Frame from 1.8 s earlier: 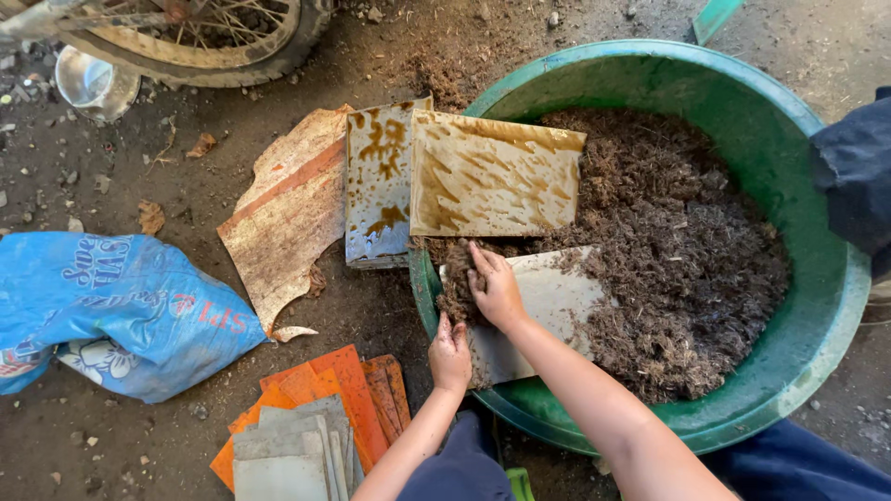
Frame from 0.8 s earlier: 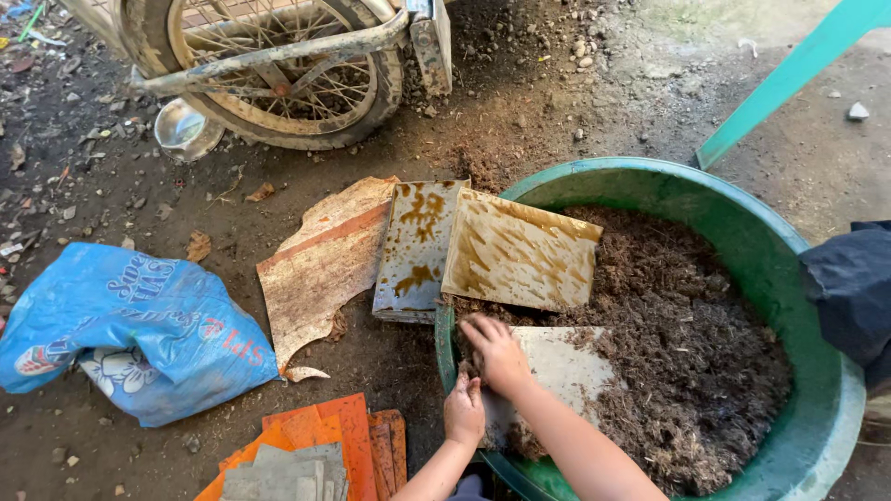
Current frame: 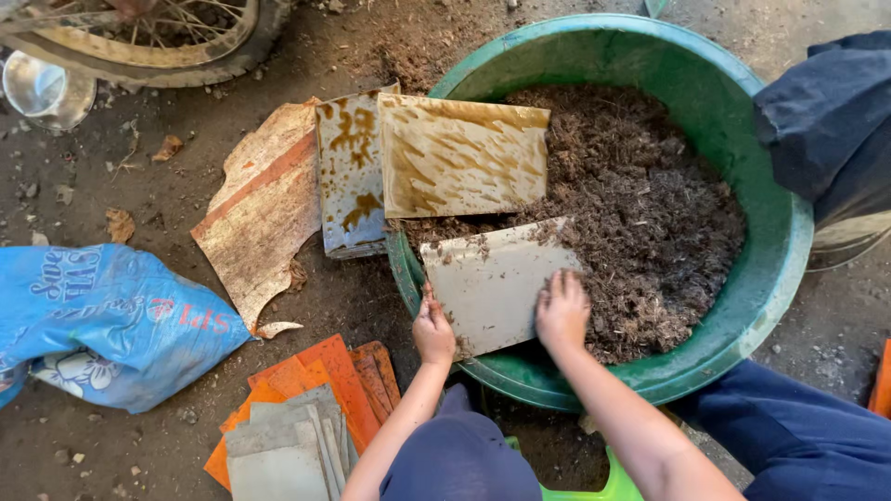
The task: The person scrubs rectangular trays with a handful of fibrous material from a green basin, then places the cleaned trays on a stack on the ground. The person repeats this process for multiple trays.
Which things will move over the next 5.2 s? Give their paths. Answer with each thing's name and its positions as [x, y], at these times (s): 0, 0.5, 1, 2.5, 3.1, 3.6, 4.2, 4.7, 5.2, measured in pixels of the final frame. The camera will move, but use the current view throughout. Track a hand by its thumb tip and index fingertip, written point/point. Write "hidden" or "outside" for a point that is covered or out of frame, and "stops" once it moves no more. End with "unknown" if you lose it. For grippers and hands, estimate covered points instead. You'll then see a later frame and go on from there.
rectangular metal tray: [501, 288] [505, 280] [506, 270] [492, 292] [465, 215] [457, 250] [465, 202] [525, 231] [451, 245]
handful of brown fibrous material: [568, 295] [452, 331] [449, 308] [603, 241] [615, 293] [521, 261] [593, 286] [569, 293] [558, 279]
left hand: [434, 295]/[428, 279] [415, 276]/[433, 272] [408, 259]/[435, 247] [417, 306]/[408, 286] [378, 226]/[367, 210] [382, 256]/[370, 246] [394, 207]/[385, 173] [455, 193]/[482, 182] [401, 246]/[356, 215]
right hand: [545, 295]/[552, 269] [469, 338]/[447, 325] [456, 328]/[440, 315] [570, 239]/[571, 211] [573, 328]/[595, 288] [482, 284]/[501, 253] [552, 293]/[582, 270] [551, 323]/[553, 277] [568, 299]/[560, 272]

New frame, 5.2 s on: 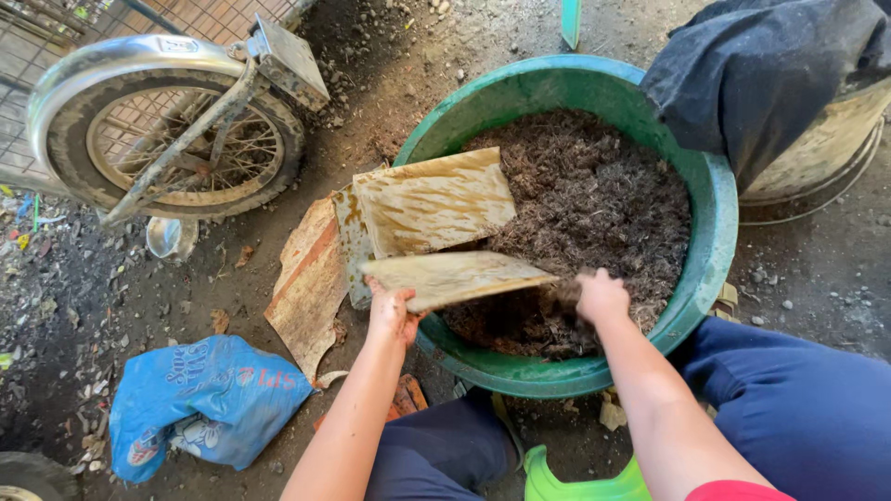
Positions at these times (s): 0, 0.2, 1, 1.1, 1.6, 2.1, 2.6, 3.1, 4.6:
rectangular metal tray: [457, 278] [476, 284] [481, 304] [487, 299] [482, 308] [486, 310] [434, 292] [414, 281] [486, 298]
handful of brown fibrous material: [574, 289] [583, 249] [551, 297] [520, 292] [545, 246] [511, 234] [577, 236] [590, 248] [561, 249]
left hand: [411, 288]/[374, 272] [433, 316]/[406, 279] [422, 297]/[420, 297] [424, 294]/[423, 296] [430, 302]/[421, 296] [440, 306]/[427, 300] [357, 288]/[352, 283] [340, 283]/[330, 275] [420, 306]/[410, 299]
right hand: [587, 306]/[575, 282] [565, 265]/[578, 233] [523, 294]/[545, 282] [482, 294]/[499, 276] [522, 237]/[532, 222] [495, 240]/[499, 223] [555, 239]/[552, 209] [555, 280]/[568, 246] [547, 243]/[568, 236]

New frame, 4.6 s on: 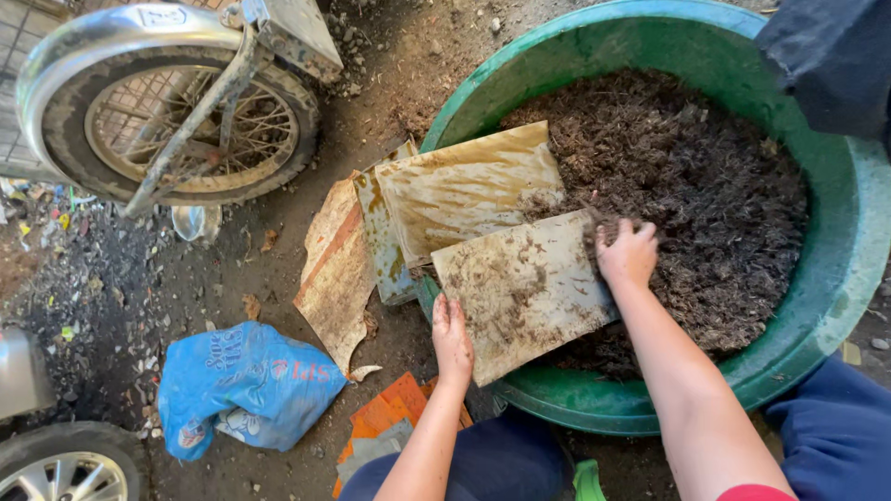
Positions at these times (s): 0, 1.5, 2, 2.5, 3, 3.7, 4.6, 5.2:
rectangular metal tray: [526, 289] [538, 264] [544, 248] [541, 242] [519, 271] [421, 301] [517, 299] [515, 309]
handful of brown fibrous material: [615, 234] [522, 242] [538, 272] [532, 289] [619, 277] [623, 251] [581, 247] [573, 277]
left hand: [454, 300]/[443, 290] [442, 253]/[466, 243] [467, 226]/[492, 215] [446, 238]/[465, 217] [482, 269]/[481, 262] [334, 334]/[342, 324] [466, 298]/[469, 293] [472, 297]/[475, 293]
right hand: [598, 226]/[622, 216] [510, 247]/[521, 239] [522, 265]/[537, 260] [522, 279]/[537, 278] [605, 261]/[623, 259] [568, 251]/[605, 217] [569, 274]/[584, 220] [568, 264]/[584, 239]

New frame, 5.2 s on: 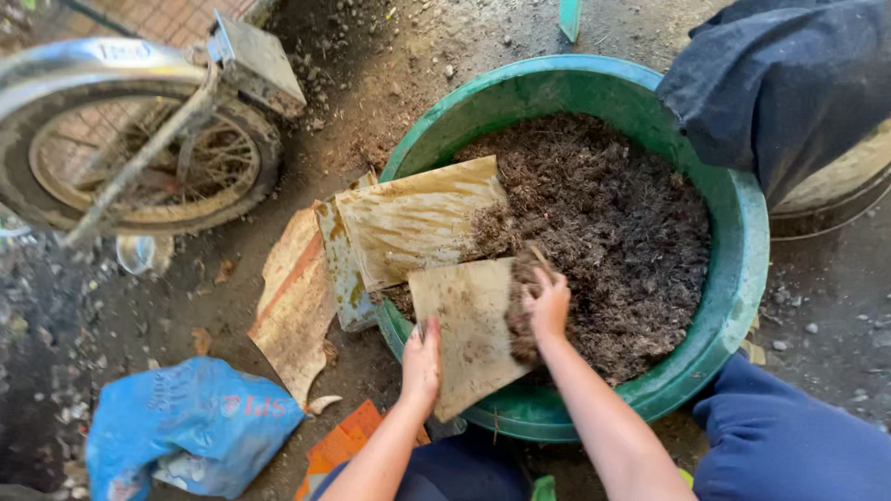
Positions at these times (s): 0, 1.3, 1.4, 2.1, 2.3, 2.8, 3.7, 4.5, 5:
rectangular metal tray: [473, 331] [451, 283] [453, 277] [544, 286] [522, 290] [490, 330] [427, 260] [381, 266] [275, 463]
handful of brown fibrous material: [526, 299] [577, 222] [582, 220] [525, 220] [544, 232] [552, 297] hidden hidden hidden
left hand: [432, 320]/[435, 317] [361, 305]/[363, 292] [361, 299]/[361, 284] [484, 239]/[476, 252] [463, 270]/[454, 268] [433, 320]/[434, 315] [383, 259]/[369, 244] [303, 274]/[304, 255] outside
right hand: [521, 287]/[535, 264] [563, 201]/[571, 190] [570, 201]/[573, 190] [519, 235]/[520, 219] [526, 235]/[542, 219] [545, 294]/[545, 288] [552, 289]/[554, 267] [588, 170]/[578, 144] [588, 173]/[579, 149]

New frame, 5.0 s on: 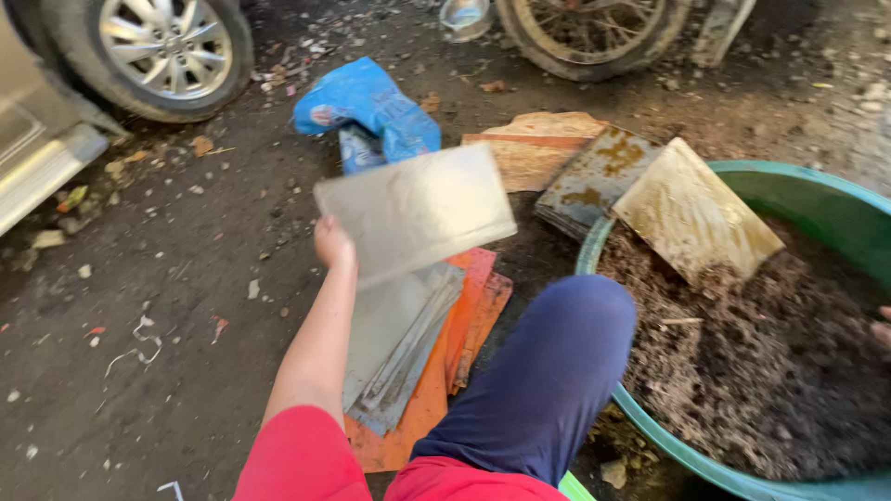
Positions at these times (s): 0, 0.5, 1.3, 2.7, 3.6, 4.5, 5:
rectangular metal tray: [415, 212] [373, 308] [429, 262] stops
rectangular metal tray with brown streaks: [693, 216] [693, 216] [685, 222] [642, 260] [603, 305] [595, 302] [606, 308]
handful of brown fibrous material: hidden hidden hidden [607, 412] [685, 343] [688, 322] [606, 288]
left hand: [327, 207]/[327, 204] [294, 323]/[261, 357] [619, 206]/[604, 202] [589, 240]/[590, 233] [532, 281]/[521, 270] stops
right hand: [825, 335]/[835, 316] [818, 348]/[832, 328] [579, 392]/[588, 360] [601, 413]/[616, 391] [666, 338]/[684, 326] [661, 312]/[677, 299] [584, 271]/[602, 265]

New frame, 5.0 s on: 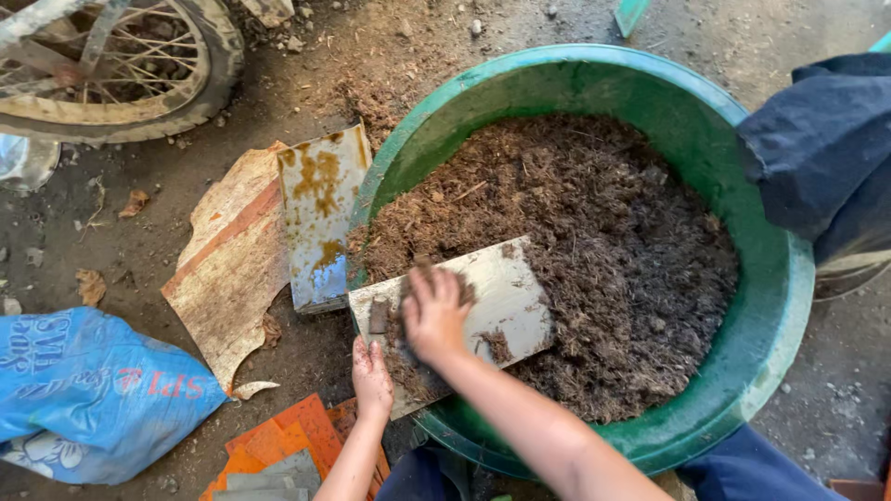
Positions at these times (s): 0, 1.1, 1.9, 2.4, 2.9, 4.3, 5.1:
rectangular metal tray with brown streaks: [452, 323] [487, 316] [495, 298] [506, 301] [502, 308] [471, 292] [475, 289]
handful of brown fibrous material: [439, 289] [628, 241] [465, 303] [477, 229] [501, 242] [639, 282] [599, 268]
left hand: [374, 339]/[362, 331] [398, 334]/[394, 324] [393, 319]/[405, 287] [448, 315]/[420, 288] [436, 321]/[420, 304] [398, 316]/[395, 303] [414, 315]/[396, 312]
right hand: [407, 299]/[415, 272] [612, 266]/[611, 216] [470, 370]/[453, 346] [463, 244]/[461, 228] [495, 245]/[489, 239] [611, 309]/[619, 260] [583, 282]/[596, 254]

